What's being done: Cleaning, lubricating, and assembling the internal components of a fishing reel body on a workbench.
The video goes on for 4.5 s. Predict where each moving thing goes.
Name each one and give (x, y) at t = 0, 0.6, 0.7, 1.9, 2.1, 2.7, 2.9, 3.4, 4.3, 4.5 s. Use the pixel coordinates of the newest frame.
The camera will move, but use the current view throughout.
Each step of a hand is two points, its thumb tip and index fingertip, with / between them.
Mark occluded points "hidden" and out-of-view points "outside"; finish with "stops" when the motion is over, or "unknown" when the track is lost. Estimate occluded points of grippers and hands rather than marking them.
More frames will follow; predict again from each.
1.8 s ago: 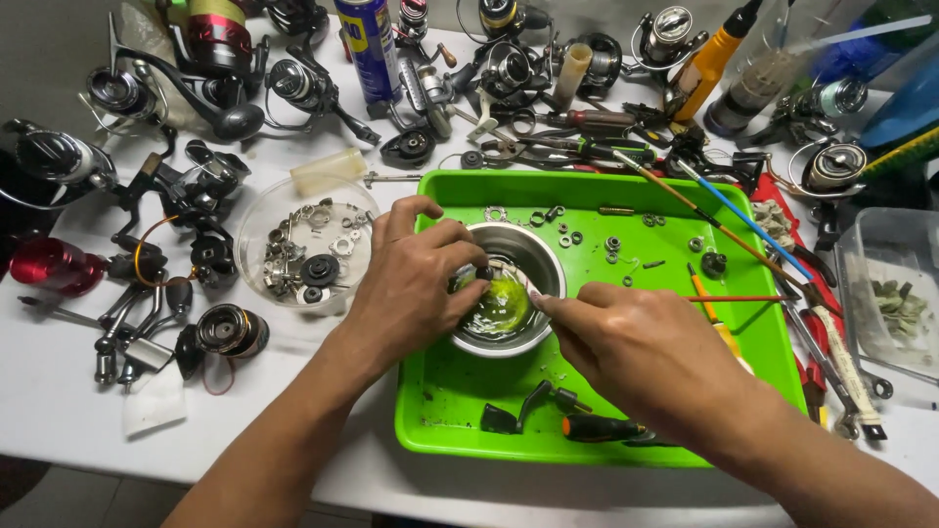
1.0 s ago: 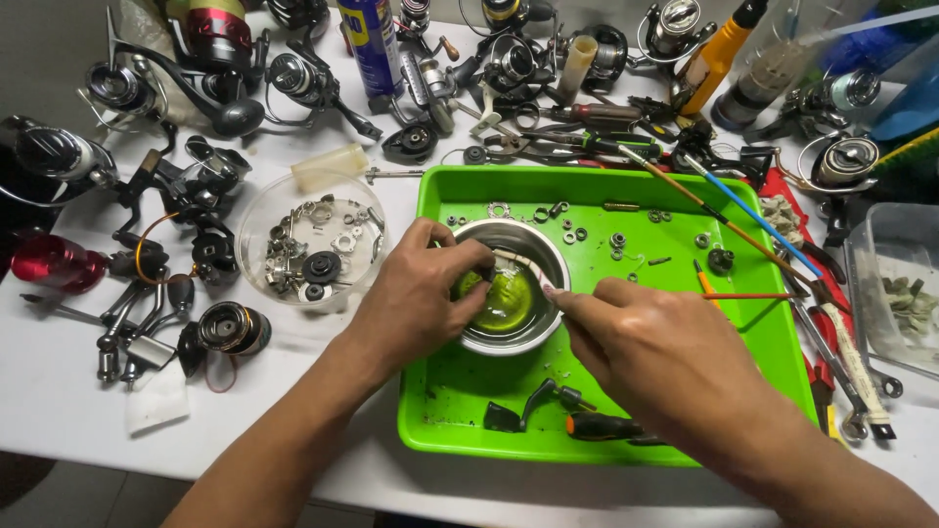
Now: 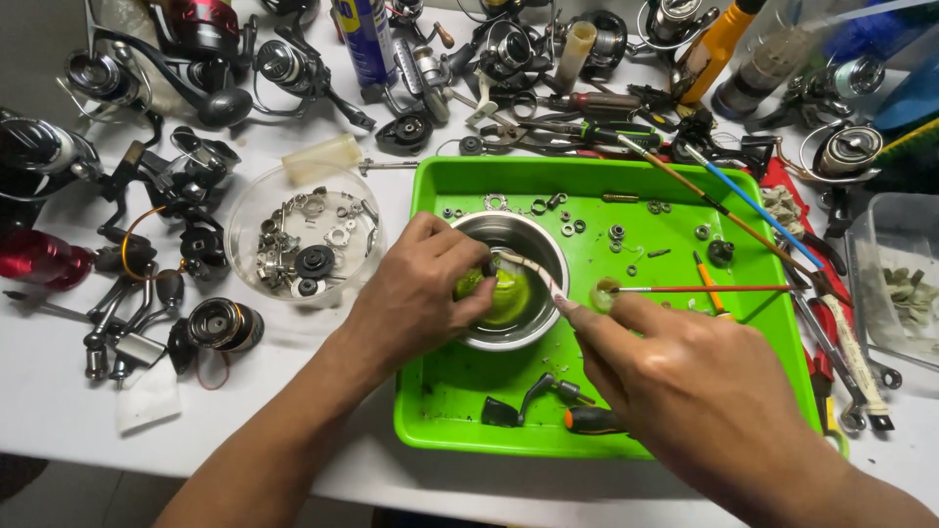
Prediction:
white and pink toothbrush: (560, 301) (562, 290) (558, 305) (548, 304) (545, 311) (577, 299) (578, 303) (563, 310) (571, 300) (549, 309)
small black cylindrical reel part: (489, 267) (489, 259) (488, 264) (484, 262) (486, 269) (496, 268) (496, 270) (491, 266) (491, 273) (508, 283)
left hand: (492, 281)/(484, 262) (493, 279)/(480, 258) (493, 279)/(481, 256) (495, 280)/(470, 279) (496, 278)/(471, 279) (496, 284)/(490, 266) (493, 285)/(496, 263) (491, 280)/(498, 261) (491, 286)/(491, 272) (508, 298)/(503, 288)
right hand: (587, 349)/(561, 307) (581, 335)/(560, 302) (581, 349)/(556, 313) (569, 349)/(548, 313) (559, 368)/(545, 316) (598, 349)/(575, 304) (608, 362)/(584, 314) (589, 367)/(566, 322) (599, 352)/(571, 306) (563, 353)/(559, 329)

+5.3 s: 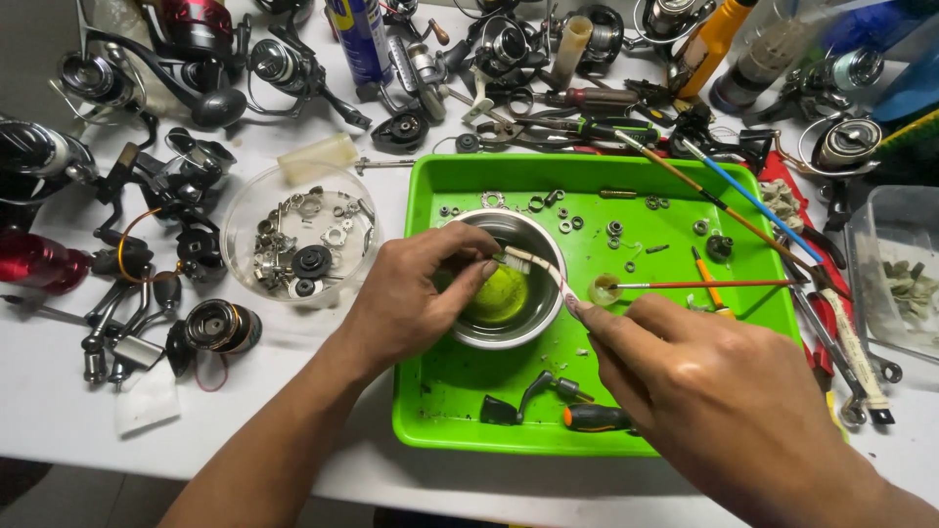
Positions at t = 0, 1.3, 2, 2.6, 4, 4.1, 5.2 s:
white and pink toothbrush: (571, 299) (552, 297) (596, 264) (568, 293) (558, 301) (567, 295) (553, 309)
left hand: (491, 270)/(495, 254) (488, 281)/(494, 271) (478, 260)/(481, 245) (484, 281)/(489, 251) (480, 276)/(489, 246) (484, 277)/(486, 247) (486, 281)/(478, 270)
right hand: (602, 354)/(572, 308) (571, 341)/(556, 304) (629, 302)/(609, 267) (597, 333)/(593, 305) (594, 340)/(602, 327) (603, 338)/(591, 309) (584, 356)/(579, 321)

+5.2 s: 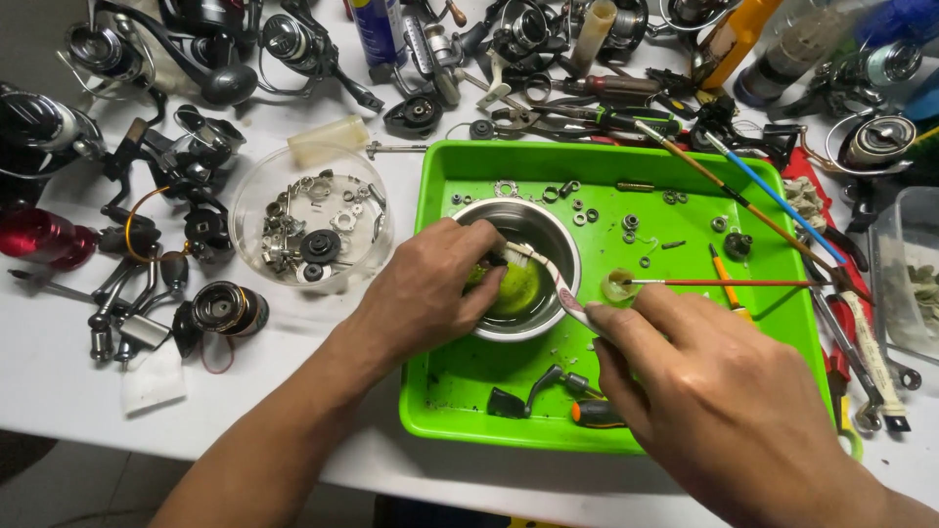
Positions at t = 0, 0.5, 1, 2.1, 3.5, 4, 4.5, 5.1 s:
white and pink toothbrush: (569, 302) (552, 308) (555, 299) (544, 304) (564, 303) (543, 301) (593, 267) (561, 286)
small black cylindrical reel part: (496, 260) (501, 263) (500, 263) (502, 260) (501, 259) (509, 260) (518, 269) (519, 273)
left hand: (499, 272)/(492, 260) (501, 273)/(494, 265) (500, 276)/(493, 264) (504, 275)/(491, 265) (497, 266)/(499, 257) (508, 267)/(513, 259) (522, 289)/(533, 258) (534, 286)/(530, 261)
right hand: (600, 352)/(596, 316) (574, 364)/(564, 325) (582, 354)/(572, 324) (563, 357)/(555, 324) (587, 357)/(577, 312) (560, 345)/(563, 334) (626, 316)/(605, 271) (584, 326)/(571, 298)

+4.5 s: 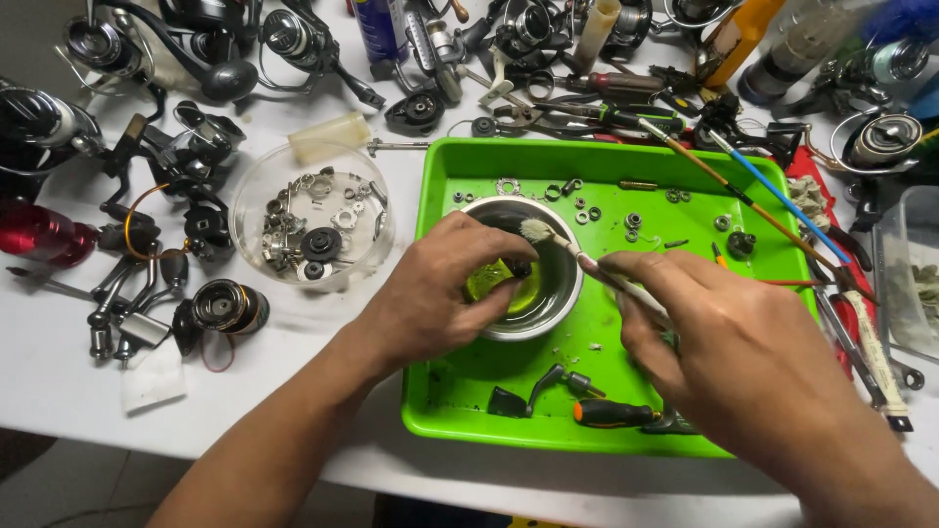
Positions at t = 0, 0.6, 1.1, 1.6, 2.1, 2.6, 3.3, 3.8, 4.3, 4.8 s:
white and pink toothbrush: (594, 267) (561, 286) (538, 280) (544, 276) (553, 284) (567, 269) (579, 289) (563, 298) (542, 302) (541, 304)
small black cylindrical reel part: (518, 268) (520, 273) (523, 287) (528, 292) (531, 289) (519, 264) (501, 253) (502, 257) stops
left hand: (522, 289)/(533, 257) (535, 286)/(530, 261) (538, 297)/(530, 275) (530, 307)/(541, 262) (533, 304)/(541, 269) (519, 284)/(531, 248) (498, 265)/(506, 243) (506, 271)/(511, 247) (505, 273)/(507, 252) (507, 273)/(507, 254)
right hand: (627, 316)/(606, 270) (584, 326)/(572, 297) (577, 347)/(530, 287) (587, 349)/(530, 290) (603, 382)/(545, 299) (605, 337)/(559, 268) (614, 341)/(598, 296) (594, 361)/(570, 306) (581, 375)/(546, 311) (570, 367)/(542, 311)

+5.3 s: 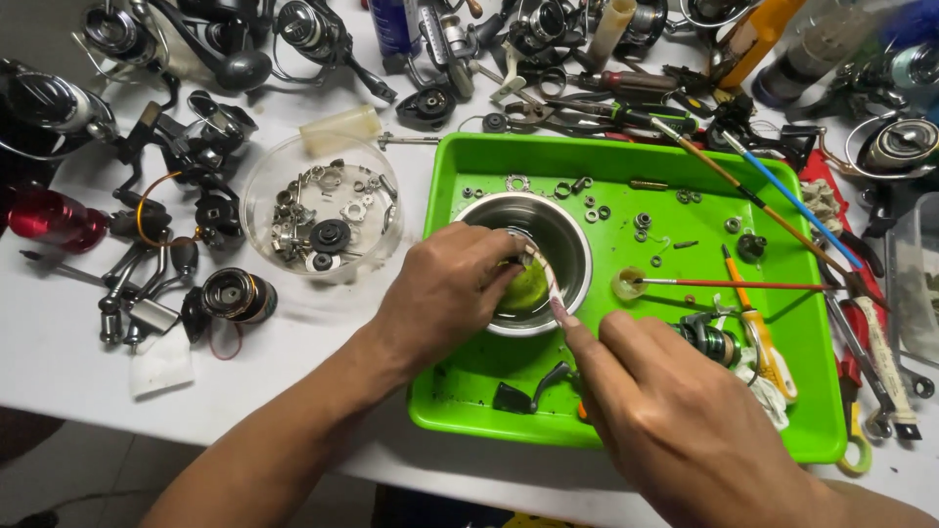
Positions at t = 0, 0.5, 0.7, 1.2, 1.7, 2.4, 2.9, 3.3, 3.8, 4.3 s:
white and pink toothbrush: (559, 308) (585, 295) (584, 299) (590, 300) (569, 309) (578, 287) (596, 299) (592, 309) (583, 304) (597, 297)
left hand: (518, 272)/(523, 248) (521, 267)/(529, 235) (520, 265)/(532, 231) (526, 273)/(527, 238) (528, 269)/(528, 250) (533, 269)/(536, 243) (526, 266)/(533, 238) (526, 262)/(537, 238) (524, 271)/(538, 240) (526, 266)/(533, 233)
right hand: (593, 367)/(561, 312) (619, 358)/(595, 303) (618, 361)/(590, 306) (627, 366)/(599, 306) (590, 383)/(570, 319) (605, 343)/(584, 302) (630, 364)/(604, 309) (625, 373)/(599, 322) (614, 371)/(592, 319) (629, 358)/(601, 304)

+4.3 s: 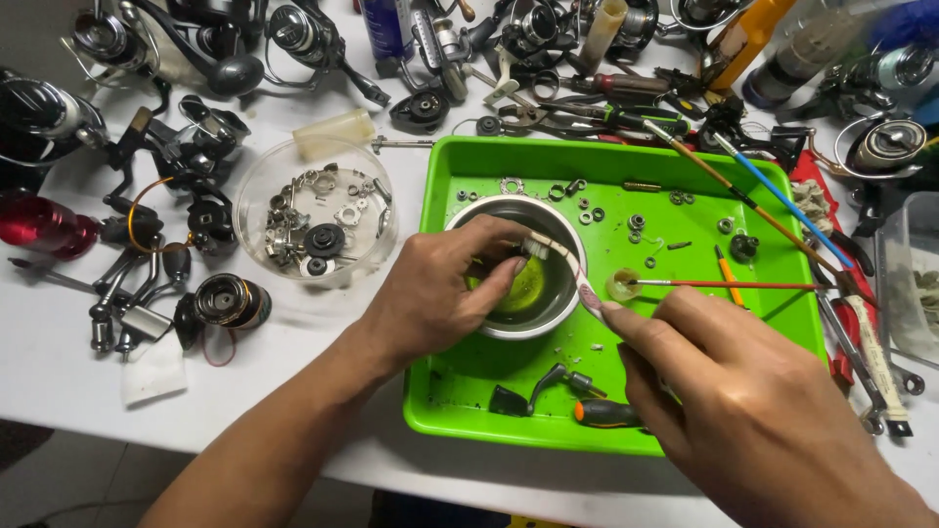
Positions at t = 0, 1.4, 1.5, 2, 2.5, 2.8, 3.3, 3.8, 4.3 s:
white and pink toothbrush: (590, 298) (724, 219) (648, 265) (697, 193) (567, 169) (553, 172) (546, 163) (566, 157) (566, 157)
small black cylindrical reel part: (516, 251) (504, 238) (502, 234) (558, 326) (576, 378) (566, 392) (551, 352) (552, 333) (561, 329)
crumpled white cloth: hidden (747, 407) (747, 407) (747, 407) (747, 407) (747, 407) (747, 407) (747, 407) (829, 410)
small steel bowl: (515, 267) (515, 267) (515, 267) (515, 267) (515, 267) (515, 267) (506, 234) stops
left hand: (520, 267)/(526, 234) (507, 251)/(502, 227) (507, 247)/(502, 223) (559, 347)/(567, 319) (569, 388)/(579, 368) (561, 408)/(577, 387) (552, 371)/(552, 345) (549, 346)/(555, 326) (561, 347)/(570, 322)
right hand: (622, 358)/(595, 304) (776, 269)/(769, 229) (713, 294)/(678, 267) (713, 225)/(705, 185) (592, 167)/(575, 155) (575, 163)/(567, 153) (577, 150)/(549, 124) (768, 394)/(777, 367) (837, 414)/(853, 415)

